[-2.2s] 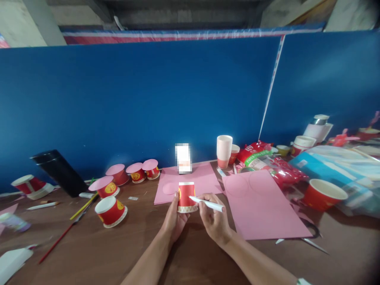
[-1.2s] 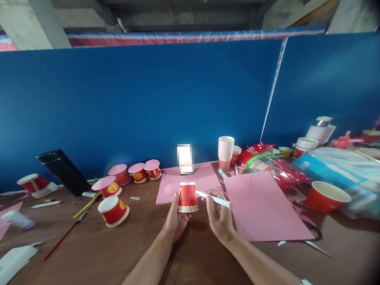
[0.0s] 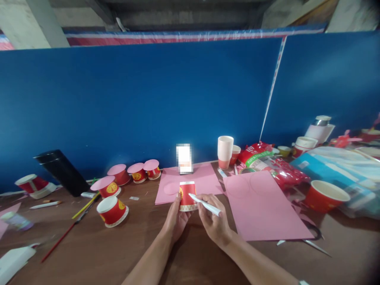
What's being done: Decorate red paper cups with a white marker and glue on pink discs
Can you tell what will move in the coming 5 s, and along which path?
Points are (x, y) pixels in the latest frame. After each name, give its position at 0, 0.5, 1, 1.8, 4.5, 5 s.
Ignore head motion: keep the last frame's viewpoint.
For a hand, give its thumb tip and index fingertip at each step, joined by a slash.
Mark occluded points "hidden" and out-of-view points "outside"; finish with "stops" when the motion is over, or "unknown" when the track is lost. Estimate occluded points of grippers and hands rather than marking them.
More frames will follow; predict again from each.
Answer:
white marker: (205, 204) (205, 204) (207, 202) (209, 201) hidden (217, 199)
left hand: (181, 193)/(190, 190) (182, 194)/(190, 192) (185, 196)/(191, 192) (188, 197)/(193, 193) (173, 193)/(188, 192) (173, 192)/(187, 192)

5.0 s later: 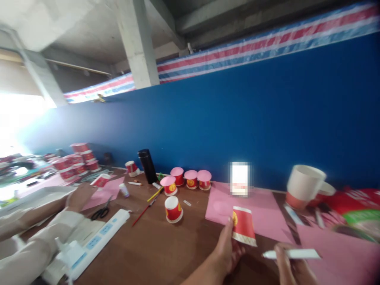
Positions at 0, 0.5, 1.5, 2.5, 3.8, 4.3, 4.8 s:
red paper cup with gold emblem: (243, 226) (244, 226) (255, 236) (257, 238) stops
white marker: (292, 254) (287, 263) (288, 265) (291, 264) (288, 261) (293, 262) (290, 261)
left hand: (229, 216)/(244, 221) (234, 218)/(246, 222) (247, 228)/(255, 228) (249, 231)/(255, 226) stops
right hand: (276, 251)/(275, 248) (275, 253)/(269, 243) (276, 251)/(270, 244) stops

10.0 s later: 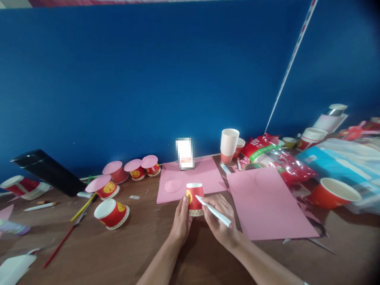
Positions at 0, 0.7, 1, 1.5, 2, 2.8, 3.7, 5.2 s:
right hand: (206, 207)/(202, 205) (207, 206)/(202, 203) (206, 206)/(202, 202) (207, 206)/(202, 204) (210, 204)/(207, 202) stops

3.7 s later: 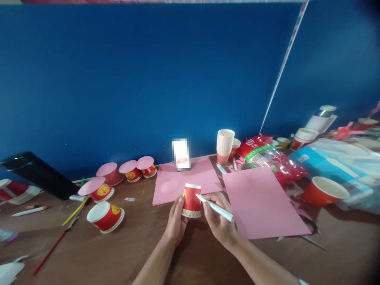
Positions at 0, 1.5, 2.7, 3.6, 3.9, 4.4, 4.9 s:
white marker: (215, 207) (213, 208) (217, 208) (212, 212) (213, 206) (208, 204) (211, 200)
right hand: (208, 204)/(204, 201) (206, 204)/(202, 203) (207, 205)/(205, 202) (204, 208)/(200, 203) (206, 200)/(200, 194) (201, 203)/(199, 191) (206, 195)/(203, 188)

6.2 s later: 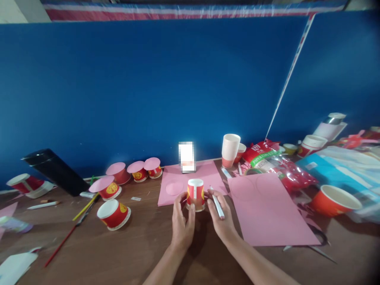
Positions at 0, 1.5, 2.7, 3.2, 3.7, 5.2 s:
red paper cup with gold emblem: (195, 195) (193, 201) (193, 202) (192, 202) (191, 203) (193, 220)
white marker: (217, 203) (215, 199) (210, 200) (209, 202) (209, 206) (209, 206)
small glue tube: (227, 173) (227, 173) (227, 173) (227, 173) (223, 171) outside
left hand: (193, 206)/(186, 193) (195, 205)/(184, 193) (196, 207)/(186, 194) (196, 207)/(185, 194) (196, 207)/(185, 195) outside/(238, 276)
right hand: (210, 200)/(208, 192) (215, 201)/(212, 185) (208, 202)/(205, 192) (207, 203)/(205, 191) (223, 172)/(224, 171) outside/(232, 284)

